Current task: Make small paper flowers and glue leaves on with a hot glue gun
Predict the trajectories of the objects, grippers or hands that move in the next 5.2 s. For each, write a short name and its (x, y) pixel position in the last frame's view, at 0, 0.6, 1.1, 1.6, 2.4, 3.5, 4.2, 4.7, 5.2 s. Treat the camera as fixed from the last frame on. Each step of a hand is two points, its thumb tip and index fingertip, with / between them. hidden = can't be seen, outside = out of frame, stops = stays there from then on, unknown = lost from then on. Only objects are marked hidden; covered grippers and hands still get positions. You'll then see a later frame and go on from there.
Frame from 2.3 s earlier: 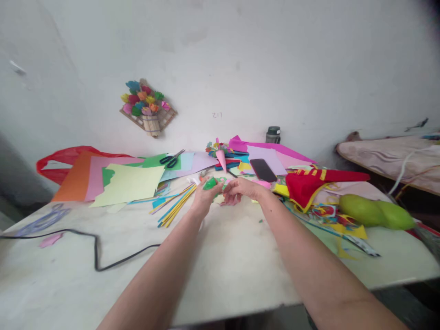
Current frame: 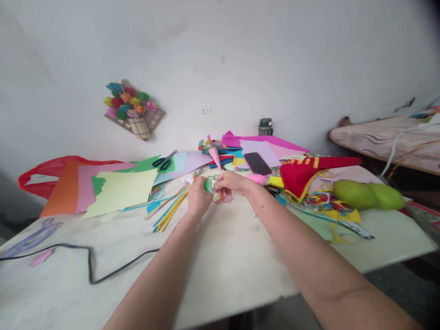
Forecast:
small green plastic packet: (209, 184) (204, 185) (205, 186) (205, 187) (206, 187) (204, 187) (203, 186) (216, 187) (240, 200)
left hand: (211, 189)/(208, 182) (210, 186)/(205, 183) (210, 188)/(206, 183) (210, 188)/(206, 184) (212, 189)/(205, 184) (209, 188)/(203, 183) (210, 186)/(202, 183) (225, 190)/(216, 179) (249, 207)/(241, 190)
right hand: (215, 189)/(219, 191) (209, 187)/(207, 185) (207, 187)/(206, 185) (209, 187)/(208, 188) (213, 187)/(208, 188) (212, 187)/(209, 190) (219, 179)/(216, 179) (223, 170)/(223, 171) (224, 169)/(225, 165)

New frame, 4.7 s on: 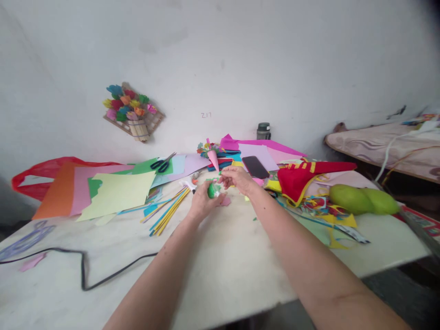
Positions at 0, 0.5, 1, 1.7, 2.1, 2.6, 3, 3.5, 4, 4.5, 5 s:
small green plastic packet: (214, 191) (238, 203) (231, 207) stops
left hand: (223, 194)/(215, 183) (247, 211)/(239, 193) (207, 179)/(214, 186) (211, 181)/(213, 188) (209, 181)/(210, 187) (206, 181)/(209, 186) (204, 178)/(213, 184) (202, 180)/(205, 186) (215, 199)/(210, 198) (212, 198)/(209, 198) (212, 193)/(209, 188)
right hand: (221, 173)/(221, 174) (223, 172)/(224, 168) (218, 181)/(216, 179) (214, 185)/(214, 183) (211, 183)/(208, 184) (207, 183)/(203, 181) (210, 181)/(207, 181) (213, 179)/(214, 182) (215, 181)/(213, 184) (212, 186)/(216, 188) (213, 182)/(217, 185)

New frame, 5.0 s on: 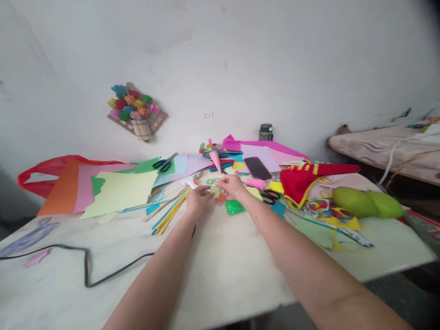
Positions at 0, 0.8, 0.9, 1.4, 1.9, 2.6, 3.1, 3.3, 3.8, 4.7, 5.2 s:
pale yellow paper flower: (212, 193) (207, 187) (207, 186) (202, 184) (204, 184) (205, 185) (186, 181) (187, 181) (193, 183) (197, 185) (199, 185)
left hand: (214, 194)/(211, 189) (206, 186)/(201, 185) (205, 185)/(201, 184) (206, 185)/(200, 185) (208, 186)/(206, 186) (209, 185)/(208, 186) (189, 179)/(188, 179) (190, 179)/(189, 181) (197, 181)/(197, 182) (200, 183)/(198, 184) (202, 184)/(199, 186)

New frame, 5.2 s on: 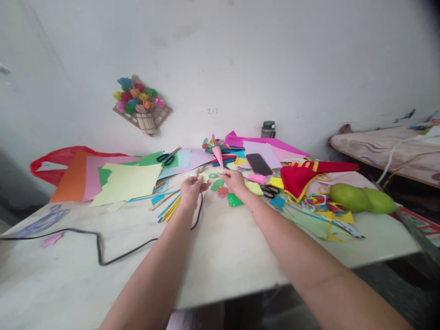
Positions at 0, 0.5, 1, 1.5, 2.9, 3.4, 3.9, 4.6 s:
pale yellow paper flower: (203, 177) (204, 177) (204, 178) (205, 178) (194, 174) (181, 172) (171, 169) (152, 173)
white hot glue gun: (195, 174) (195, 174) (195, 174) (195, 174) (195, 174) (195, 174) (190, 174) (197, 163)
left hand: (206, 177)/(203, 178) (206, 177)/(203, 178) (206, 177)/(204, 178) (207, 177)/(204, 179) (195, 175)/(194, 175) (182, 173)/(180, 173) (171, 170)/(168, 172) (153, 175)/(153, 175)
right hand: (220, 176)/(219, 177) (217, 181)/(220, 182) (218, 176)/(221, 184) (221, 184)/(220, 183) (221, 182)/(223, 187) (220, 176)/(218, 176) (194, 181)/(196, 175) (207, 171)/(207, 160)

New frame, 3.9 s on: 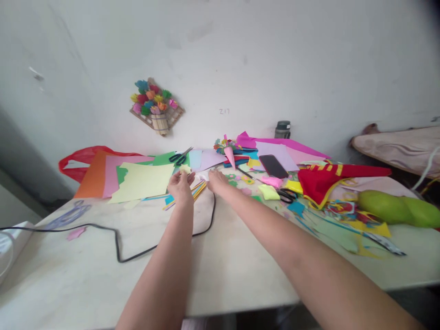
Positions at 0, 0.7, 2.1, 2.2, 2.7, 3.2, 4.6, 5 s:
pale yellow paper flower: (185, 170) (167, 173) (214, 179) stops
white hot glue gun: (206, 175) (214, 164) (241, 171) (240, 168) (242, 168) (238, 173) (235, 176) (235, 175)
left hand: (186, 170)/(182, 172) (168, 175)/(168, 174) (215, 183)/(210, 182) (215, 182)/(211, 182) (216, 181)/(211, 176) (213, 182)/(208, 180) stops
right hand: (207, 181)/(209, 176) (220, 172)/(220, 160) (235, 180)/(237, 185) (235, 178)/(238, 182) (235, 178)/(238, 182) (233, 182)/(235, 187) (232, 185)/(235, 190) (231, 185)/(235, 189)

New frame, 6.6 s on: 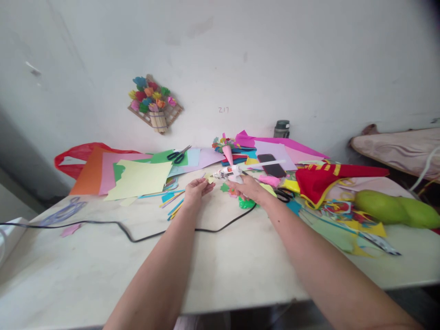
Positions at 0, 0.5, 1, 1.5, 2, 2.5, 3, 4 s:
pale yellow paper flower: (210, 178) (210, 178) (210, 178) (210, 179) (210, 179) (210, 179) (210, 179) (198, 171)
left hand: (210, 180)/(206, 181) (209, 181)/(206, 181) (209, 181)/(206, 181) (210, 181)/(207, 181) (210, 181)/(208, 181) (210, 181)/(208, 181) (210, 181)/(207, 181) (198, 176)/(196, 175)

